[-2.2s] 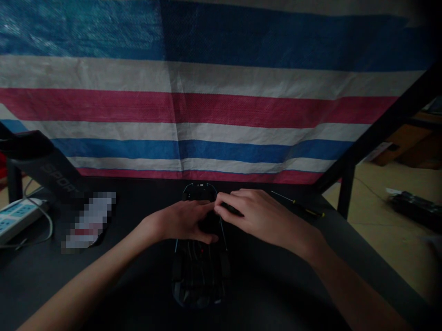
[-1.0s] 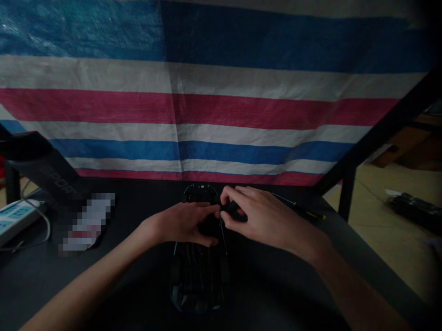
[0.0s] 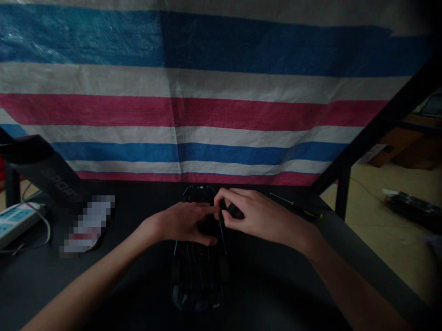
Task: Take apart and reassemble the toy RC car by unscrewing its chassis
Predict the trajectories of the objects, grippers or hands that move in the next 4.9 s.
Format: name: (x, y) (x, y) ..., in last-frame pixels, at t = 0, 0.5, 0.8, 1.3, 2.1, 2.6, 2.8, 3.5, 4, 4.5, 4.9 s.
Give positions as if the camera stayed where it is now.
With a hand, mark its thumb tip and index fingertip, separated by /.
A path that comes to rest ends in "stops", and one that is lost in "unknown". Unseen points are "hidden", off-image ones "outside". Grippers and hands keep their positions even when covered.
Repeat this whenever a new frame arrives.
right hand: (225, 215)/(217, 211) (224, 210)/(219, 205) (223, 212)/(218, 207) (225, 212)/(222, 212) (225, 211)/(219, 207) (223, 213)/(218, 212) (221, 211)/(219, 214) (222, 218)/(217, 215) (223, 208)/(220, 207) (223, 206)/(220, 202) (221, 208)/(217, 206)

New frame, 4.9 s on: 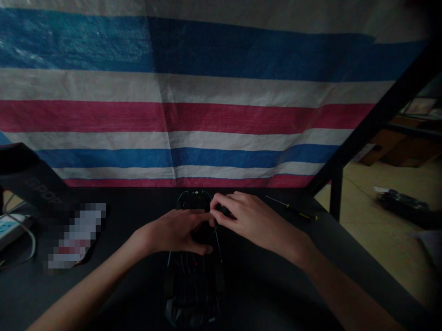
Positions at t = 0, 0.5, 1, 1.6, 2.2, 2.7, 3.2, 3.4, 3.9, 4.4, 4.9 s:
left hand: (210, 255)/(215, 232) (210, 254)/(214, 232) (210, 254)/(214, 232) (210, 254)/(215, 230) (211, 254)/(215, 232) (212, 254)/(215, 231) (211, 254)/(214, 231) (211, 254)/(214, 232) (211, 254)/(214, 232) (211, 253)/(215, 231) (214, 239)/(214, 229)
right hand: (215, 216)/(212, 214) (216, 213)/(211, 213) (214, 217)/(213, 217) (218, 215)/(215, 216) (217, 218)/(213, 216) (218, 216)/(216, 217) (222, 217)/(216, 212) (220, 216)/(214, 212) (225, 215)/(219, 200) (220, 217)/(215, 201) (234, 208)/(236, 202)

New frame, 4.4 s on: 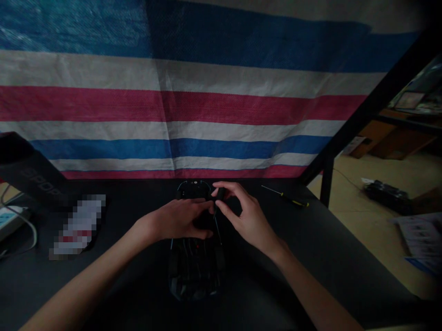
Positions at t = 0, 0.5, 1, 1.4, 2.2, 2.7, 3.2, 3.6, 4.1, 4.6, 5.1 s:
black-handled screwdriver: (219, 198) (230, 200) (233, 221) (227, 228) (226, 230) stops
left hand: (211, 236)/(213, 217) (214, 223)/(213, 215) (211, 225)/(212, 221) (215, 224)/(215, 221) (215, 221)/(212, 220) (215, 221)/(213, 219) (213, 219)/(212, 222) (212, 217)/(212, 221) (212, 216)/(211, 218) (215, 219)/(211, 217) (212, 216)/(212, 216)
right hand: (219, 202)/(214, 188) (233, 194)/(235, 188) (224, 203)/(219, 201) (217, 210)/(213, 208) stops

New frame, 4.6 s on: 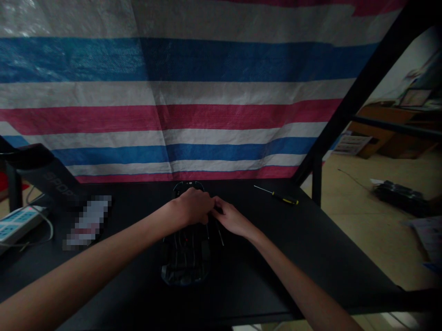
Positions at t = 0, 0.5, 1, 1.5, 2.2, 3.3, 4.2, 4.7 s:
black-handled screwdriver: (218, 229) (218, 229) (218, 228) (218, 229) (218, 228) (227, 211) (238, 202) (237, 201)
left hand: (205, 216)/(202, 214) (203, 213)/(203, 213) (203, 214)/(202, 212) (204, 216)/(212, 209) (205, 211)/(212, 206) (207, 217)/(207, 208) (201, 194)/(201, 189) (175, 211)/(180, 191)
right hand: (209, 210)/(205, 207) (209, 209)/(205, 207) (209, 209)/(204, 205) (209, 209)/(205, 206) (209, 209)/(204, 205) (221, 195)/(216, 192) (233, 189)/(231, 185) (233, 189)/(231, 186)

